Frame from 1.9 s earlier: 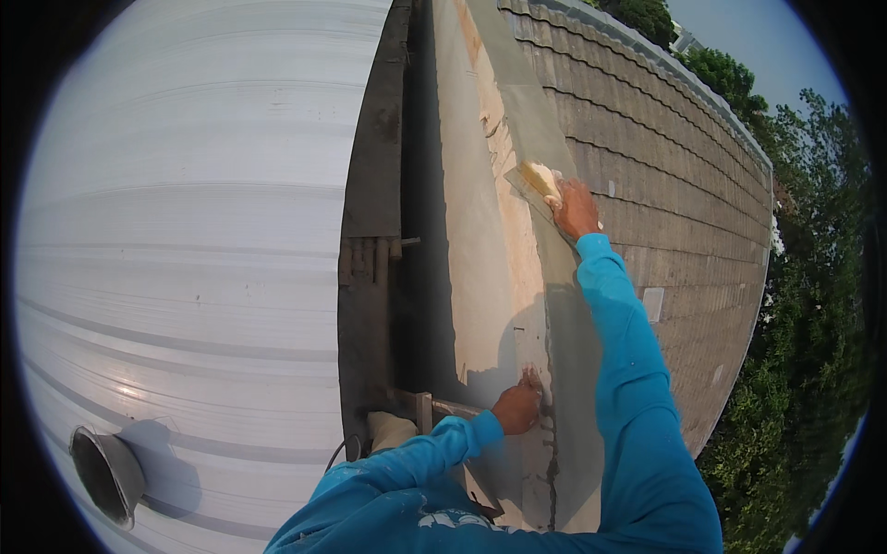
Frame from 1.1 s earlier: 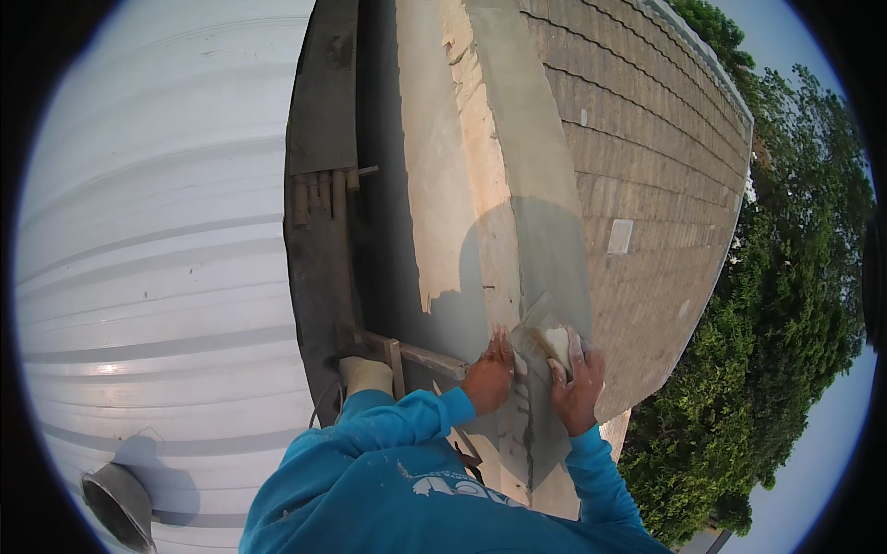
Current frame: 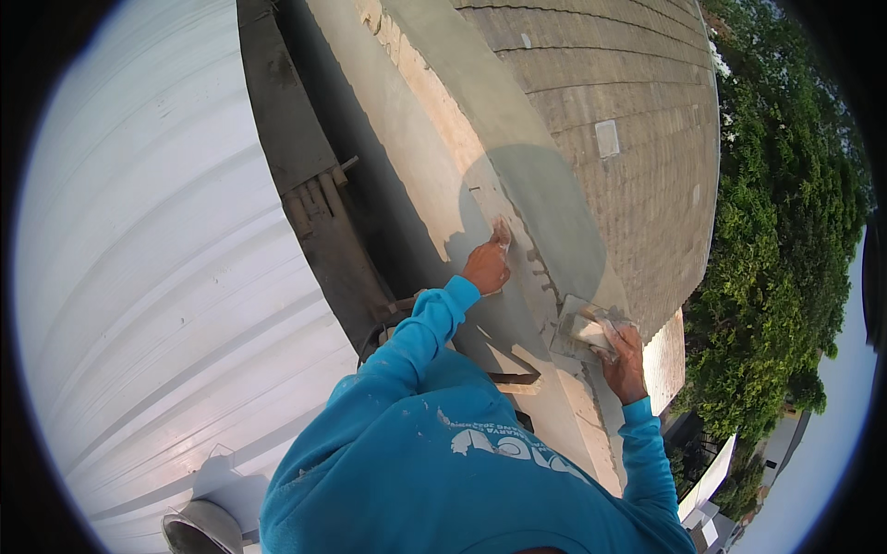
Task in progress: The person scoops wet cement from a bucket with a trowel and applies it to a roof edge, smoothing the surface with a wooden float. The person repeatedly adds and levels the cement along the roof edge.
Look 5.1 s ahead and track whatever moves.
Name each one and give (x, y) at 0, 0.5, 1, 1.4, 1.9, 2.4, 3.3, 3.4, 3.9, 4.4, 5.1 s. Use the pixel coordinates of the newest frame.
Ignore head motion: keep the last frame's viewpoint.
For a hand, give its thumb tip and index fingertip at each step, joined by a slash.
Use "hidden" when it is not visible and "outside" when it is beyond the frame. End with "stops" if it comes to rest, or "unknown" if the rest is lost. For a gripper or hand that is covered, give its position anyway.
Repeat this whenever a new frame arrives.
wooden plastering float: (590, 330) (599, 467) (583, 454) (576, 452) (583, 454) (578, 450) (587, 456) (595, 449) (588, 438) (591, 439) (571, 476)
left hand: (501, 267)/(503, 225) (498, 104)/(481, 72) (573, 286)/(581, 241) (581, 333)/(604, 308) (548, 177)/(544, 137) (602, 332)/(618, 293) (556, 286)/(575, 246) (564, 321)/(586, 283) (555, 284)/(567, 243) (503, 161)/(483, 123) (500, 295)/(485, 264)
right hand: (599, 355)/(601, 324) (593, 475)/(619, 471) (576, 462)/(600, 460) (569, 460)/(593, 459) (576, 460)/(598, 462) (573, 455)/(594, 458) (582, 461)/(600, 464) (591, 450)/(611, 454) (585, 442)/(606, 441) (587, 440)/(609, 439) (584, 485)/(584, 478)

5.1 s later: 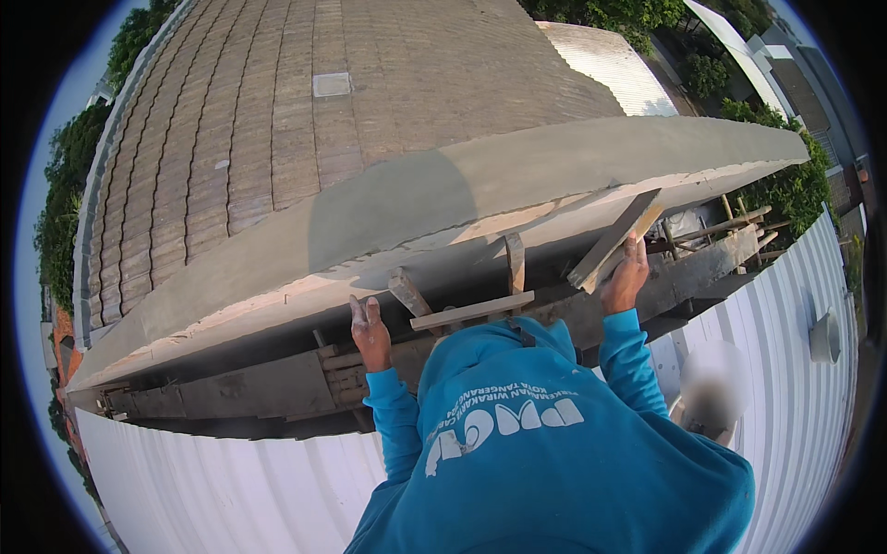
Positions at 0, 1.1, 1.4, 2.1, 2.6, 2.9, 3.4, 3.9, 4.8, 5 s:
wooden plastering float: (618, 242) (438, 211) (573, 155) (492, 193) (710, 170) (656, 236) (631, 258) (651, 157) (561, 193) (641, 166)
left hand: (371, 298)/(352, 296) (356, 305)/(328, 296) (339, 349)/(316, 348) (337, 316)/(311, 308) (343, 328)/(320, 328) (390, 262)/(338, 240) (446, 237)/(436, 174) (453, 235)/(445, 176) (398, 310)/(359, 292) (376, 323)/(344, 317)
right hand: (632, 231)/(630, 223) (426, 219)/(432, 190) (572, 160)/(585, 140) (486, 202)/(491, 170) (713, 162)/(723, 174) (668, 233)/(661, 227) (642, 254)/(635, 248) (652, 153)/(668, 152) (563, 195)/(574, 160) (635, 161)/(650, 141)

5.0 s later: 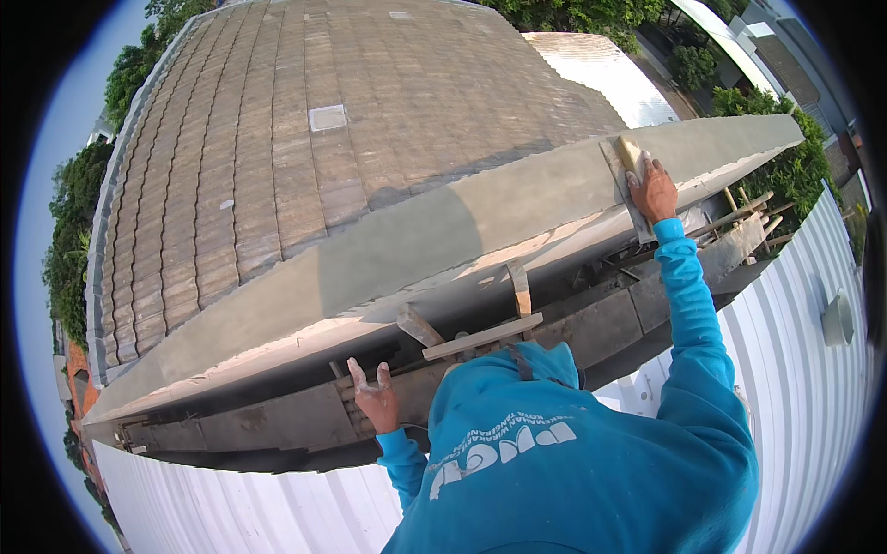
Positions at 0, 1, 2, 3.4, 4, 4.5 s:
wooden plastering float: (632, 180) (630, 162) (618, 218) (586, 202) (616, 168) (660, 166)
left hand: (385, 362)/(354, 358) (390, 310)/(384, 300) (367, 299)/(377, 297) (376, 324)/(387, 320) (371, 323)/(387, 321) (365, 306)/(381, 294)
right hand: (625, 176)/(638, 153) (626, 156)/(639, 137) (623, 215)/(640, 182) (581, 196)/(592, 164) (614, 153)/(625, 130) (660, 156)/(669, 145)

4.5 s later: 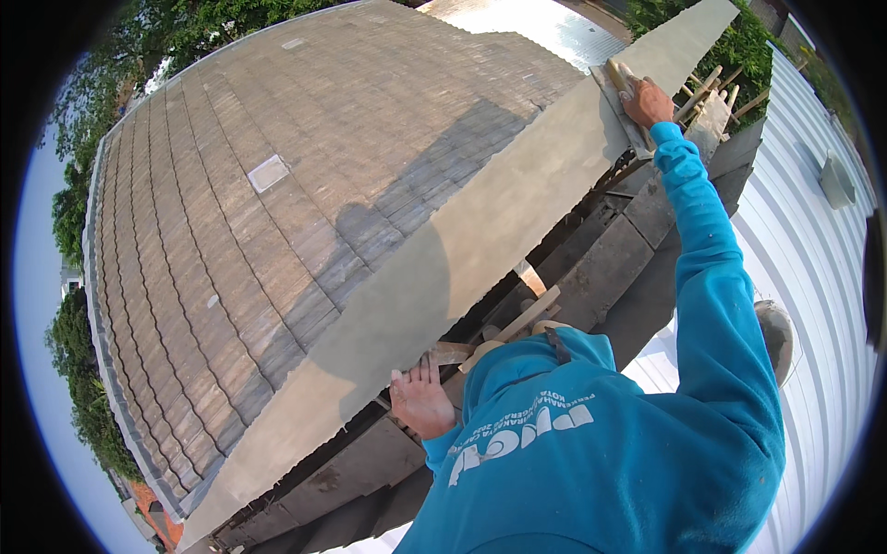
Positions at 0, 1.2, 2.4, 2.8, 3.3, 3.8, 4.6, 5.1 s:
wooden plastering float: (625, 104) (623, 231) (755, 346) (753, 341) (768, 331) (674, 202) (612, 152) (608, 155)
left hand: (391, 380)/(399, 356) (367, 367)/(392, 353) (364, 365)/(387, 358) (372, 361)/(397, 345) (372, 364)/(397, 350) (376, 373)/(398, 348) stops
right hand: (622, 94)/(626, 77) (640, 231)/(634, 210) (749, 335)/(754, 340) (748, 320)/(751, 331) (757, 319)/(765, 326) (693, 224)/(682, 203) (614, 157)/(620, 120) (608, 162)/(612, 122)

